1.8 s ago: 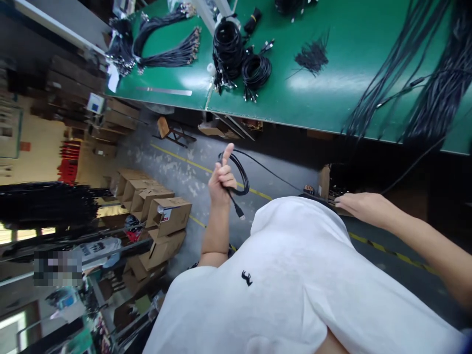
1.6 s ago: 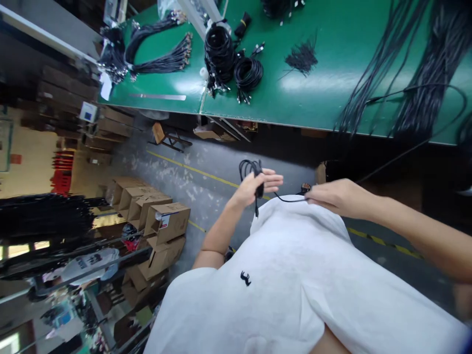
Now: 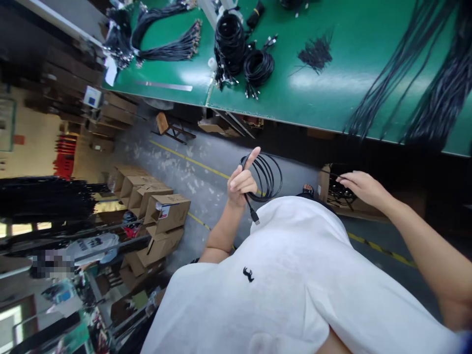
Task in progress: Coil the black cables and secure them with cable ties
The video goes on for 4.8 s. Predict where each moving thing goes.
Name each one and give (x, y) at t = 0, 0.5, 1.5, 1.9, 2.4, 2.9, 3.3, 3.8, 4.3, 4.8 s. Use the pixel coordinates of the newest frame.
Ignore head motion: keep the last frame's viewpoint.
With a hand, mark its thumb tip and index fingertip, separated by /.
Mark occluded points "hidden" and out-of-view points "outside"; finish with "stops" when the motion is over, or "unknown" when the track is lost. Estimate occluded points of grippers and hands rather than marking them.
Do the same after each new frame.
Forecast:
black USB cable: (263, 177) (284, 190) (264, 185) (249, 193) (246, 179) (256, 141) (280, 122) (282, 89) (281, 76) (301, 84)
black twist tie: hidden hidden hidden hidden hidden hidden hidden (330, 60) (335, 54) (287, 80)
left hand: (238, 163)/(246, 152) (295, 202)/(301, 207) (254, 176)/(247, 190) (243, 198)/(247, 202) (240, 178)/(243, 185) (257, 142)/(258, 158) (273, 100)/(278, 121) (282, 87)/(283, 102) (284, 71)/(286, 88) (298, 74)/(300, 98)
right hand: (340, 181)/(337, 183) (302, 191)/(295, 191) (273, 181)/(271, 164) (249, 183)/(245, 183) (255, 165)/(258, 170) (259, 145)/(265, 150) (282, 117)/(276, 123) (328, 61)/(329, 66) (336, 56)/(337, 58) (290, 89)/(291, 96)

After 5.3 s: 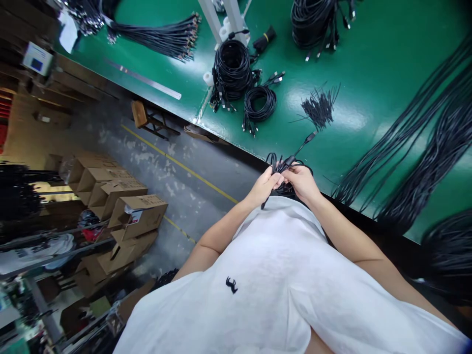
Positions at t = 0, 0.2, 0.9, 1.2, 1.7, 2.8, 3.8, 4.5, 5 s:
black USB cable: (284, 169) (280, 165) (278, 195) (278, 193) (282, 167) (280, 181) (277, 161) (282, 145) (262, 84)
black twist tie: (282, 174) (280, 174) (279, 163) (279, 159) (279, 151) (286, 157) (295, 165) hidden hidden
left hand: (283, 170)/(283, 166) (280, 173)/(281, 174) (287, 174)/(288, 176) (285, 175)/(291, 169) (280, 161)/(285, 145) (290, 166)/(287, 161) (295, 160)/(294, 163) (264, 143)/(271, 145) (246, 76)/(253, 73)
right hand: (279, 171)/(282, 173) (279, 173)/(279, 181) (283, 179)/(279, 172) (286, 176)/(283, 175) (284, 154)/(284, 153) (292, 163)/(293, 165) (292, 163)/(296, 171) (289, 131)/(293, 136) (275, 100)/(270, 102)

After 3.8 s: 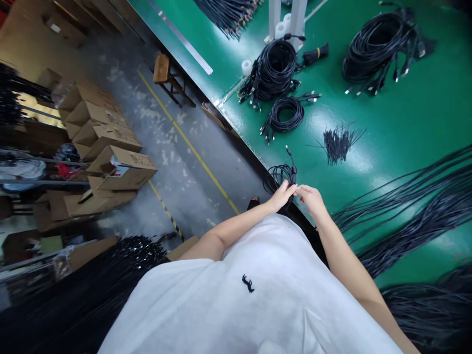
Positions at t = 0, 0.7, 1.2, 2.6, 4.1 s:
black USB cable: (281, 179) (292, 168) (297, 102) (289, 112) (289, 112)
left hand: (298, 185)/(295, 187) (276, 157)/(281, 162) (285, 86)/(293, 86) (250, 125)/(253, 124) (244, 213)/(248, 212)
right hand: (293, 187)/(294, 195) (305, 157)/(305, 162) (302, 120)/(296, 120) (314, 143)/(316, 143) (334, 204)/(342, 206)

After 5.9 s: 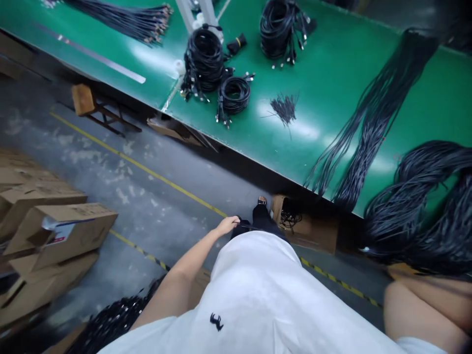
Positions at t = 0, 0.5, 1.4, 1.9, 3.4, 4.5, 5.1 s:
black USB cable: (314, 195) (293, 209) (244, 226) (235, 232) (243, 226) (250, 232) (226, 217)
left hand: (240, 224)/(240, 226) (224, 230)/(224, 235) (235, 243)/(245, 243) (219, 226)/(223, 238) (248, 239)/(251, 240) (257, 244)/(257, 246) (214, 223)/(226, 226)

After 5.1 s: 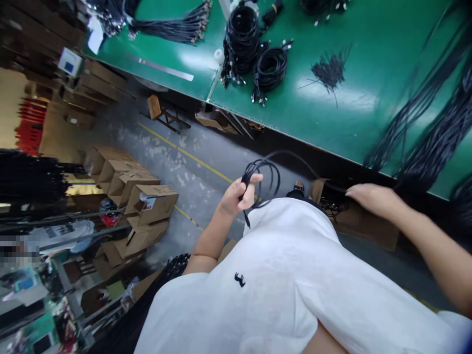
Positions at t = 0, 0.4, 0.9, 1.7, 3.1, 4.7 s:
black USB cable: (262, 180) (284, 191) (247, 171) (246, 173) (273, 184) (276, 95)
left hand: (252, 176)/(262, 180) (289, 200)/(293, 204) (248, 173)/(254, 172) (232, 166)/(235, 170) (261, 172)/(259, 184) (283, 92)/(280, 111)
right hand: (351, 190)/(348, 194) (301, 192)/(301, 195) (320, 202)/(321, 206) (331, 182)/(335, 185) (275, 178)/(277, 176) (338, 101)/(340, 100)

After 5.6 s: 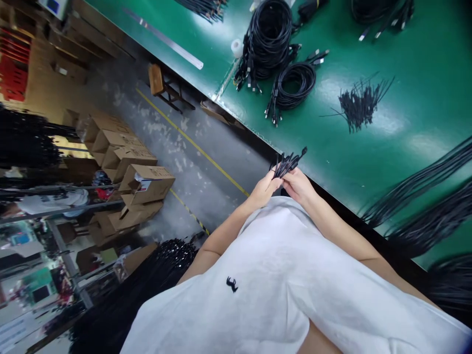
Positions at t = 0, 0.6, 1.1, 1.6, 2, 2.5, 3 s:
black USB cable: (285, 166) (270, 176) (264, 203) (275, 200) (280, 160) (283, 192) (288, 180)
black twist tie: (281, 175) (269, 183) (271, 176) (272, 168) (272, 162) hidden hidden
left hand: (279, 177)/(281, 167) (267, 183)/(272, 175) (278, 191)/(273, 193) (283, 186)/(284, 182) (277, 171)/(282, 158) (276, 176)/(281, 165) (288, 170)/(287, 162)
right hand: (276, 172)/(280, 172) (271, 187)/(269, 186) (273, 194)/(276, 192) (279, 183)/(281, 184) (276, 165)/(278, 164) (276, 174)/(278, 174) (290, 165)/(290, 167)

